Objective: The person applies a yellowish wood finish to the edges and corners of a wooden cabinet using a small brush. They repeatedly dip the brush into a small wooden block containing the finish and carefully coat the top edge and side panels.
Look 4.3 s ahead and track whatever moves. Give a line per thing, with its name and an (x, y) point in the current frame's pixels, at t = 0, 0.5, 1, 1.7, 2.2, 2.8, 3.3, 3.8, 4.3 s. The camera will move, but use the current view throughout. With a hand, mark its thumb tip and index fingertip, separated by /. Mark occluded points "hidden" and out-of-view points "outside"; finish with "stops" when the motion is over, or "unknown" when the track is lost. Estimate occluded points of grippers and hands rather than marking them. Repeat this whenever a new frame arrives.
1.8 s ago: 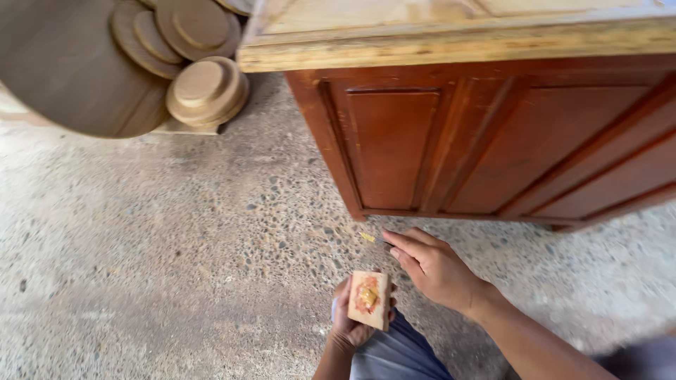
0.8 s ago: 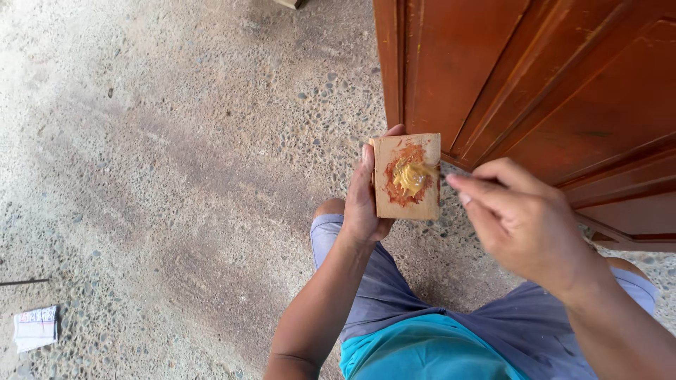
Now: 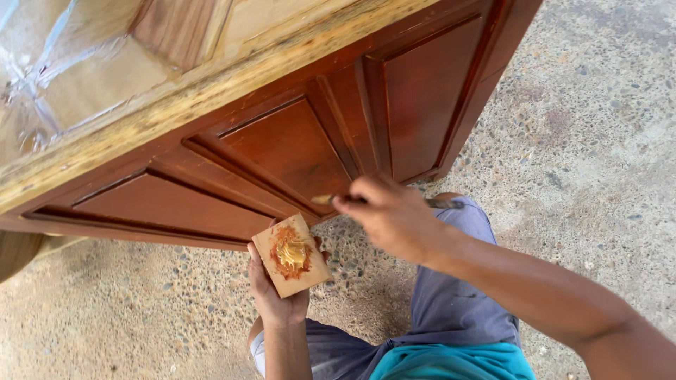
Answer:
small wooden block with yellow paste: (292, 255) (357, 202) (354, 204) (305, 242) (206, 307) (131, 317) (127, 340) (122, 338) (117, 360)
thin black-handled applicator tool: (361, 201) (445, 220) (428, 206) (340, 180) (219, 206) (75, 236) (90, 227) (139, 329) (161, 303)
left hand: (248, 250)/(277, 222) (309, 182)/(344, 162) (303, 187)/(335, 167) (258, 242)/(279, 214) (168, 323)/(189, 297) (97, 303)/(134, 285) (99, 319)/(138, 303) (93, 320)/(130, 299) (85, 339)/(131, 319)
right hand: (352, 216)/(333, 202) (420, 232)/(404, 219) (413, 215)/(401, 200) (336, 199)/(314, 198) (127, 246)/(118, 240) (81, 234)/(72, 225) (92, 225)/(86, 215) (139, 337)/(135, 328) (154, 305)/(158, 295)

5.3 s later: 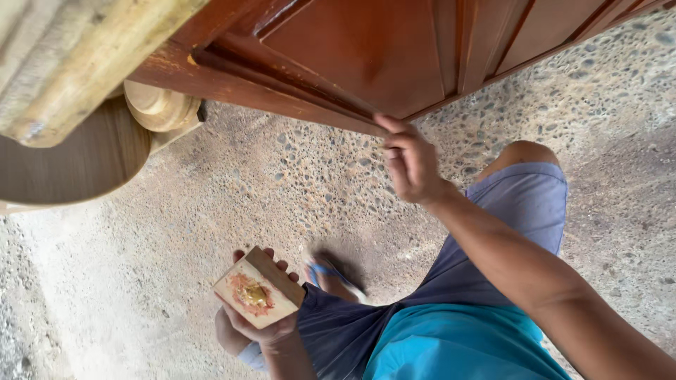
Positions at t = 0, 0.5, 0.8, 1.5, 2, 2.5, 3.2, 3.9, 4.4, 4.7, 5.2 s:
small wooden block with yellow paste: (258, 290) (269, 260) (275, 248) (266, 210) (257, 142) (263, 141) (207, 83) (211, 41) (221, 66) (215, 53) (213, 54)
thin black-handled applicator tool: (363, 151) (368, 134) (343, 130) (274, 141) (306, 122) (289, 143) (212, 143) (220, 81) (230, 131) (214, 92) (241, 90)
left hand: (218, 299)/(239, 252) (230, 262)/(254, 224) (236, 245)/(261, 212) (216, 211)/(243, 170) (220, 120)/(253, 99) (241, 105)/(279, 105) (146, 65)/(195, 31) (167, 20)/(213, 2) (232, 22)/(266, 50) (216, 12)/(252, 44) (216, 15)/(251, 46)
right hand: (380, 129)/(377, 124) (361, 123)/(359, 118) (339, 125)/(335, 117) (287, 152)/(268, 138) (299, 132)/(277, 116) (287, 145)/(282, 125) (215, 147)/(184, 122) (209, 101)/(198, 83) (241, 140)/(210, 130) (227, 101)/(198, 86) (250, 80)/(233, 79)

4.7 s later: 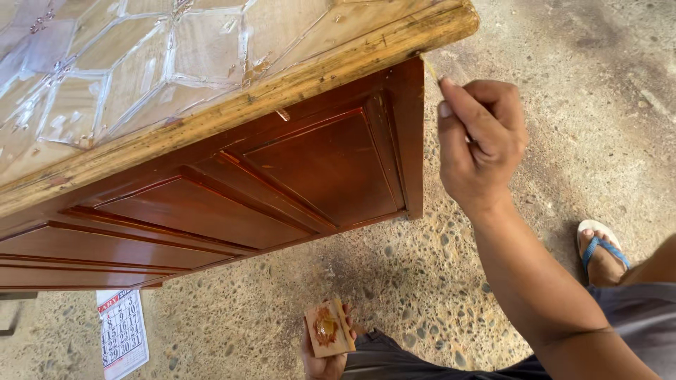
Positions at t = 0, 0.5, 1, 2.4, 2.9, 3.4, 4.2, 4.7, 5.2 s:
small wooden block with yellow paste: (328, 328) (328, 334) (328, 336) (328, 333) (327, 332) (341, 324) (348, 276) (380, 186) (376, 188)
thin black-handled applicator tool: (444, 87) (438, 95) (433, 110) (424, 101) (499, 87) (535, 59) (515, 72) (471, 202) (449, 214)
left hand: (299, 303)/(334, 282) (300, 308)/(334, 287) (301, 310)/(333, 290) (299, 302)/(335, 282) (299, 290)/(344, 274) (312, 290)/(348, 274) (306, 256)/(343, 228) (327, 182)/(356, 150) (330, 183)/(352, 154)
right hand: (445, 99)/(442, 83) (430, 95)/(434, 84) (425, 102)/(424, 91) (415, 103)/(416, 94) (490, 89)/(488, 77) (493, 50)/(488, 44) (482, 64)/(474, 65) (467, 222)/(449, 203) (448, 220)/(429, 207)

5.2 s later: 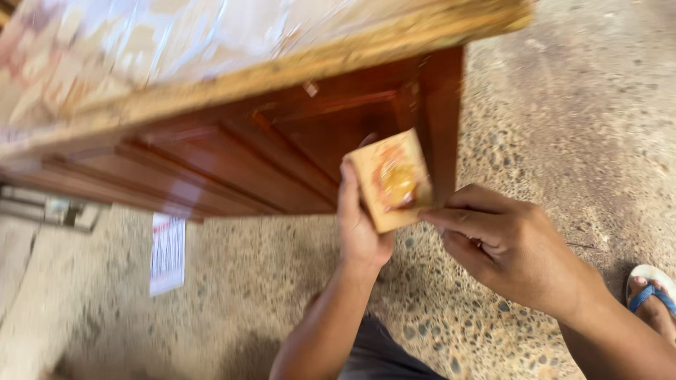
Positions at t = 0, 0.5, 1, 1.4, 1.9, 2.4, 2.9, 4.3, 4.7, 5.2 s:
small wooden block with yellow paste: (391, 180) (364, 212) (361, 221) (358, 226) (353, 233) (347, 240) (338, 245) (335, 259) (330, 259) (334, 264)
thin black-handled applicator tool: (454, 224) (535, 101) (522, 84) (501, 103) (515, 99) (487, 92) (474, 95) (590, 34) (586, 53) (531, 87)
left hand: (345, 166)/(376, 141) (320, 196)/(351, 173) (317, 203)/(351, 181) (313, 210)/(347, 186) (308, 218)/(342, 193) (304, 224)/(336, 198) (294, 230)/(327, 203) (293, 244)/(324, 216) (286, 247)/(317, 217) (291, 249)/(322, 221)
right hand: (452, 229)/(434, 213) (514, 87)/(518, 77) (502, 81)/(515, 66) (486, 92)/(492, 85) (494, 89)/(502, 79) (477, 102)/(491, 82) (465, 104)/(480, 82) (593, 65)/(580, 57) (577, 72)/(578, 75) (515, 95)/(517, 82)

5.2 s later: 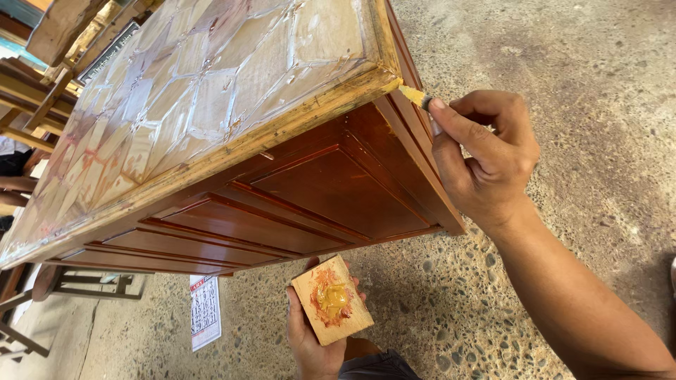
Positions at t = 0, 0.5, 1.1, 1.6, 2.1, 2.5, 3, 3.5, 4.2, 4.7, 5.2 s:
small wooden block with yellow paste: (332, 300) (334, 301) (322, 307) (332, 309) (364, 309) (398, 229) (401, 202) (407, 238) (421, 252) stops
thin black-handled applicator tool: (449, 112) (442, 110) (464, 128) (505, 55) outside (518, 122) (511, 148) outside outside outside (438, 7)
left hand: (287, 292)/(315, 259) (290, 295)/(317, 262) (282, 296)/(310, 267) (295, 316)/(314, 283) (319, 331)/(330, 287) (347, 248)/(362, 204) (337, 219)/(357, 173) (362, 244)/(375, 213) (380, 254)/(396, 229) stops
right hand: (442, 120)/(433, 111) (435, 114)/(424, 107) (458, 138)/(463, 125) (490, 69)/(480, 50) (469, 10)/(443, 10) (525, 140)/(481, 132) (500, 185)/(465, 181) (478, 25)/(455, 28) (452, 43)/(431, 44) (408, 35)/(404, 36) (435, 28)/(422, 35)

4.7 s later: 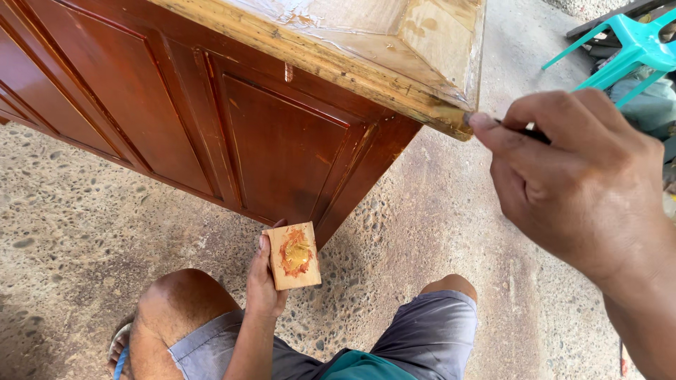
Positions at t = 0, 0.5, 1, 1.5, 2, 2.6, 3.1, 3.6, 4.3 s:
small wooden block with yellow paste: (294, 255) (292, 254) (292, 254) (292, 254) (289, 249) (314, 203) (293, 191) (267, 186) (183, 246)
thin black-handled applicator tool: (537, 137) (512, 138) (516, 156) (528, 159) (452, 229) (366, 250) (295, 287) (243, 260) (455, 180)
left hand: (260, 238)/(285, 224) (258, 237)/(283, 224) (258, 237)/(283, 222) (259, 236)/(283, 222) (252, 230)/(281, 212) (293, 155)/(336, 166) (280, 134)/(322, 153) (254, 134)/(298, 157) (188, 205)/(217, 224)
right hand: (484, 133)/(481, 131) (496, 145)/(487, 141) (474, 152)/(467, 141) (491, 157)/(479, 139) (428, 244)/(405, 222) (359, 266)/(370, 233) (275, 268)/(285, 244) (237, 264)/(240, 234) (427, 152)/(415, 137)

